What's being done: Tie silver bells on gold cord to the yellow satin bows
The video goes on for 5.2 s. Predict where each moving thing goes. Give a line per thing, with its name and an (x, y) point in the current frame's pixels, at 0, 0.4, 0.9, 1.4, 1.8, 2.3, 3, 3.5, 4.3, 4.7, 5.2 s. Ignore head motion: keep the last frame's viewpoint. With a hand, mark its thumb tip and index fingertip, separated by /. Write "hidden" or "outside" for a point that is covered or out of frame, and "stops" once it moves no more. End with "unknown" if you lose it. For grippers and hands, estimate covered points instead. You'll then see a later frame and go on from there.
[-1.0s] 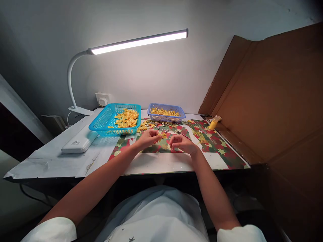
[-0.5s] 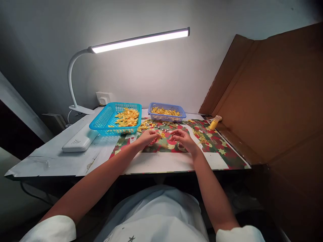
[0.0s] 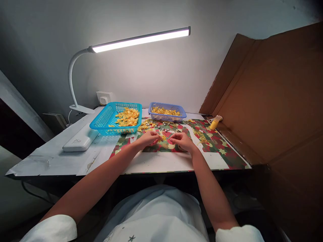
yellow satin bow with silver bell and cord: (163, 137) (166, 146) (167, 139) (160, 131) (162, 132) (162, 131) (162, 130) (163, 132) (164, 134) (165, 136) (166, 137)
left hand: (162, 139)/(159, 141) (165, 148)/(159, 149) (166, 140)/(164, 141) (161, 131)/(156, 133) (162, 132)/(157, 135) (162, 132)/(157, 135) (161, 131)/(157, 133) (163, 133)/(158, 136) (165, 134)/(159, 138) (166, 136)/(161, 140) (166, 137)/(161, 140)
right hand: (169, 140)/(170, 141) (167, 134)/(167, 137) (166, 138)/(168, 142) (178, 140)/(174, 140) (179, 131)/(177, 129) (177, 131)/(177, 127) (180, 133)/(178, 133) (174, 139)/(171, 143) (169, 138)/(166, 137) (169, 140)/(169, 144) (170, 141)/(169, 145)

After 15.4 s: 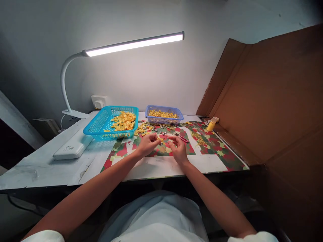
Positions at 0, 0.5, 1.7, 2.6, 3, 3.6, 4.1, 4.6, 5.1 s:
right hand: (168, 142)/(167, 140) (164, 142)/(161, 142) (181, 135)/(178, 138) (167, 135)/(166, 138) (151, 168)/(145, 171) (162, 143)/(164, 144) (163, 145)/(165, 146) (165, 148)/(168, 149) (162, 145)/(165, 146)

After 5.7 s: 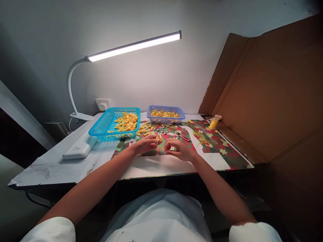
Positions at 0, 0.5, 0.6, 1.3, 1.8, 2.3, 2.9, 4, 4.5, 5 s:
right hand: (164, 150)/(169, 152) (162, 144)/(165, 147) (163, 147)/(167, 150) (162, 147)/(165, 149) (161, 146)/(165, 148) (162, 144)/(165, 145) (165, 144)/(165, 148) (158, 149)/(157, 153) (162, 148)/(159, 149) (164, 138)/(165, 139)

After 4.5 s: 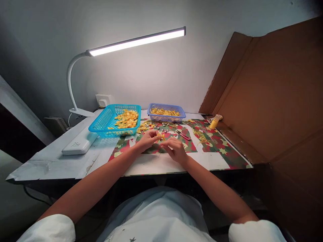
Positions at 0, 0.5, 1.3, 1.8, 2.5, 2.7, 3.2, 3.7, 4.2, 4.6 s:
yellow satin bow with silver bell and cord: (161, 136) (163, 136) (161, 136) (161, 137) (163, 144) (163, 143) (162, 143) (160, 140) (161, 137) (163, 138)
left hand: (163, 136)/(157, 139) (165, 138)/(159, 142) (163, 136)/(157, 139) (163, 138)/(158, 139) (163, 144)/(163, 144) (164, 142)/(163, 144) (164, 145)/(163, 146) (162, 137)/(163, 139) (162, 139)/(160, 138) (162, 142)/(162, 138)
right hand: (163, 146)/(160, 147) (164, 136)/(165, 137) (181, 127)/(176, 133) (176, 131)/(174, 135) (166, 130)/(166, 136) (165, 134)/(162, 134) (154, 130)/(156, 138) (165, 132)/(159, 132) (176, 132)/(175, 133) (165, 142)/(166, 144)

